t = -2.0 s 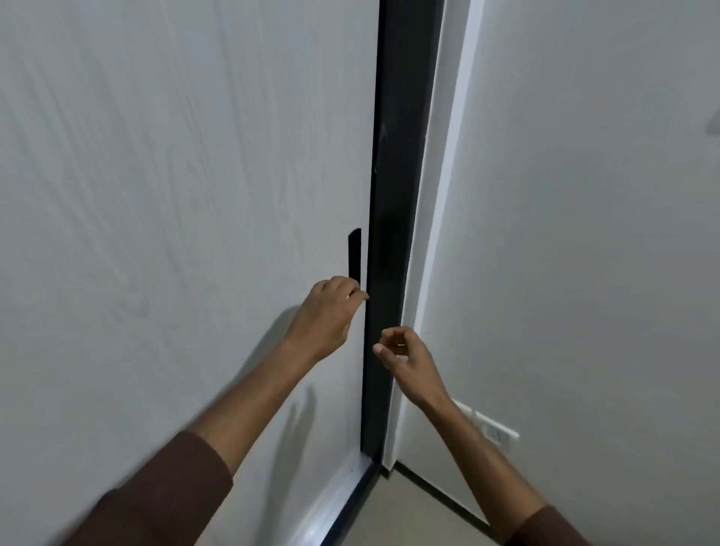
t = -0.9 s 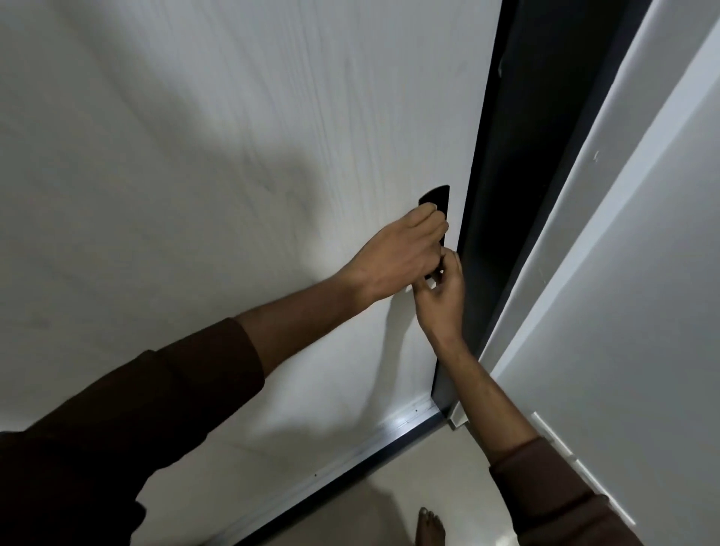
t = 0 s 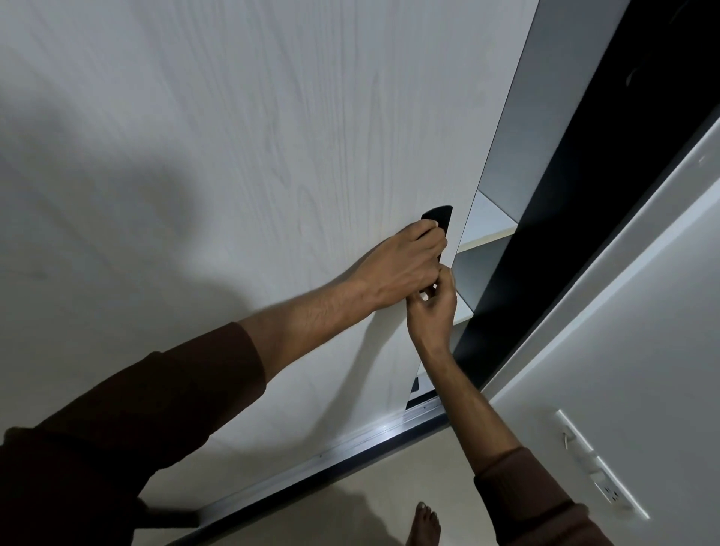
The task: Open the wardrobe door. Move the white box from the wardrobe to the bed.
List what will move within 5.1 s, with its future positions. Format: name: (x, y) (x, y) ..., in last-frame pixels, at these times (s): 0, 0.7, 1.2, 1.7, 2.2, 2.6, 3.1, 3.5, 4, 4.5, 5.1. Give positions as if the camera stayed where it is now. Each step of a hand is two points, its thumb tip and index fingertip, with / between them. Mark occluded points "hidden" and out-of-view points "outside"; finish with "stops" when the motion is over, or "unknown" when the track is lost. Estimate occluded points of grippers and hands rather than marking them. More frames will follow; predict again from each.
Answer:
sliding wardrobe door: (281, 203) (38, 268) outside outside outside outside outside outside hidden hidden hidden
white cardboard box: hidden (340, 203) (340, 203) (340, 203) (340, 203) (340, 203) (340, 203) (340, 203) (336, 205) (312, 160) (308, 163)
white cardboard box: hidden (407, 185) (407, 185) (407, 185) (407, 185) (407, 185) (407, 185) (407, 185) (414, 180) (401, 126) (377, 135)
left hand: (412, 260)/(402, 275) (223, 319)/(224, 334) (51, 374)/(56, 392) outside outside outside outside (254, 228)/(261, 222) (366, 213)/(335, 168) (333, 166)/(312, 117) (333, 168)/(312, 129)
right hand: (409, 284)/(416, 275) (246, 345)/(246, 336) (92, 401)/(80, 394) outside outside outside outside (271, 246)/(263, 243) (414, 201)/(404, 156) (403, 151)/(383, 99) (377, 164)/(355, 119)

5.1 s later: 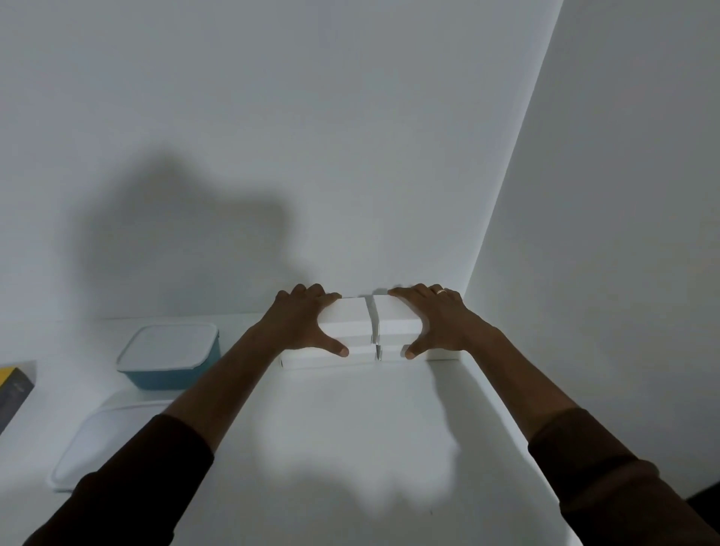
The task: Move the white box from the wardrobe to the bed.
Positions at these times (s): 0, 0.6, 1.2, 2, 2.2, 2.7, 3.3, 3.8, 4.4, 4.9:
white cardboard box: (328, 321) (323, 328) (322, 338) (317, 357) (314, 365) (333, 368) (332, 371) (328, 404) (336, 426) outside
white cardboard box: (414, 319) (423, 324) (440, 318) (435, 374) (434, 382) (401, 385) (402, 378) (405, 415) (415, 434) outside
white cardboard box: (328, 356) (328, 356) (325, 374) (321, 389) (321, 401) (337, 424) (339, 372) (340, 332) (344, 344) (428, 485)
white cardboard box: (419, 352) (419, 352) (419, 352) (425, 403) (425, 412) (400, 445) (398, 445) (407, 336) (415, 346) outside
left hand: (347, 354)/(338, 294) (337, 329)/(319, 325) (332, 358)/(323, 328) (327, 354)/(312, 345) (330, 359)/(305, 362) (352, 353)/(319, 380) (357, 369)/(341, 344) (353, 457)/(327, 375) (359, 463)/(334, 389) outside
right hand: (406, 357)/(391, 294) (405, 324)/(409, 307) (426, 339)/(428, 305) (423, 400)/(416, 360) (419, 411)/(419, 379) (391, 354)/(403, 370) (387, 375)/(387, 357) (381, 456)/(405, 375) (389, 470)/(420, 396) outside

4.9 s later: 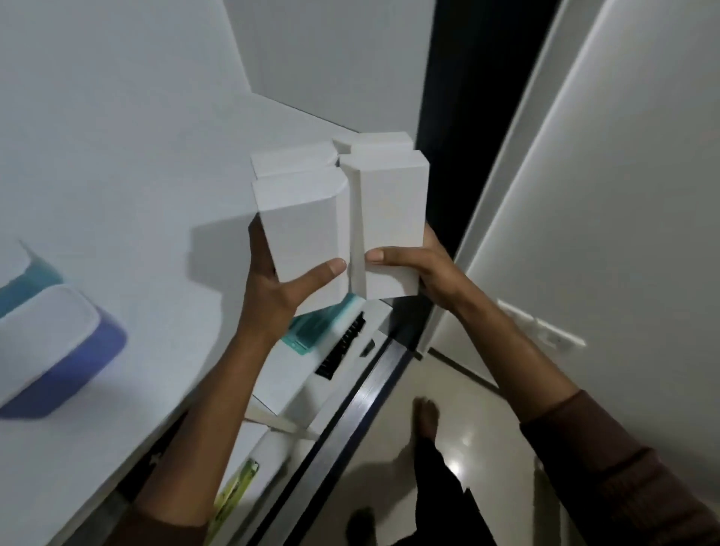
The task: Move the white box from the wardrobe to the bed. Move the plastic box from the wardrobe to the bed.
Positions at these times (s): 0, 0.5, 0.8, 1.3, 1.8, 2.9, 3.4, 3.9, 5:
white cardboard box: (306, 239) outside outside hidden hidden outside outside outside hidden
white cardboard box: (389, 223) outside hidden hidden hidden outside outside hidden hidden
white cardboard box: (295, 160) outside outside hidden hidden hidden hidden hidden hidden
white cardboard box: (377, 143) outside hidden hidden hidden hidden hidden outside hidden
left hand: (342, 266)/(292, 220) outside/(699, 518) outside unknown
right hand: (369, 255)/(383, 209) outside outside unknown

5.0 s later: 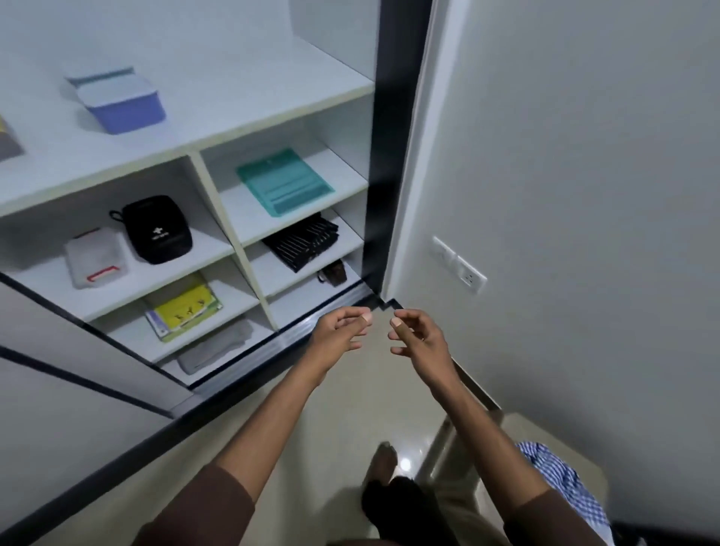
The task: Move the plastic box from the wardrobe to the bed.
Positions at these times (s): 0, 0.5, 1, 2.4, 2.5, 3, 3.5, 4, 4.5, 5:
purple plastic box with lid: (122, 104) (122, 104) (122, 104) (93, 58) (87, 58) (44, 111) outside outside hidden hidden
teal plastic box with lid: (99, 72) (99, 72) (99, 72) (113, 88) (109, 88) (81, 139) outside outside outside hidden
left hand: (368, 317)/(371, 314) (265, 162)/(266, 160) (85, 92)/(82, 88) (54, 37)/(68, 50) (44, 34)/(61, 54) (25, 96)/(31, 104) outside outside unknown
right hand: (396, 322)/(396, 317) (293, 164)/(292, 167) (145, 85)/(152, 72) (118, 85)/(105, 35) (116, 86)/(99, 34) (95, 129)/(51, 71) outside outside unknown

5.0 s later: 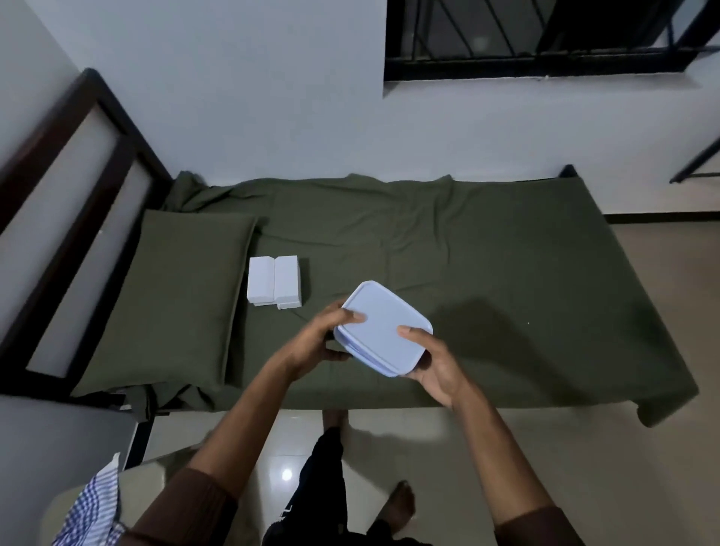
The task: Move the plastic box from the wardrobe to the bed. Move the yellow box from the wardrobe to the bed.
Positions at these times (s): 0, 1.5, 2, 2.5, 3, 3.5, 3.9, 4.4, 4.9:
purple plastic box with lid: (382, 328) (331, 270) (348, 279) stops
left hand: (360, 319)/(369, 308) (320, 266)/(299, 268) (313, 281)/(308, 272) (333, 317)/(335, 317) (407, 431)/(410, 430) outside unknown
right hand: (396, 335)/(386, 325) (347, 293)/(358, 299) (348, 291)/(354, 292) (372, 291)/(374, 297) (464, 505)/(456, 504) outside unknown

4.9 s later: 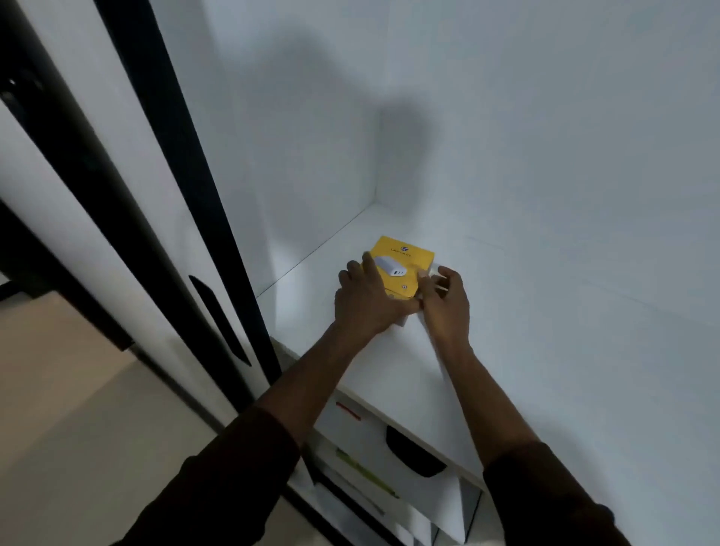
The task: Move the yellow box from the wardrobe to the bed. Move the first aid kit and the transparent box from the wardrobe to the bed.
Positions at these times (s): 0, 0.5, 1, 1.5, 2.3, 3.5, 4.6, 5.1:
yellow charger box: (399, 270) (341, 366) outside hidden hidden hidden hidden hidden
left hand: (422, 301)/(365, 256) (363, 450)/(281, 348) outside unknown
right hand: (421, 268)/(434, 268) (356, 325)/(372, 314) outside unknown

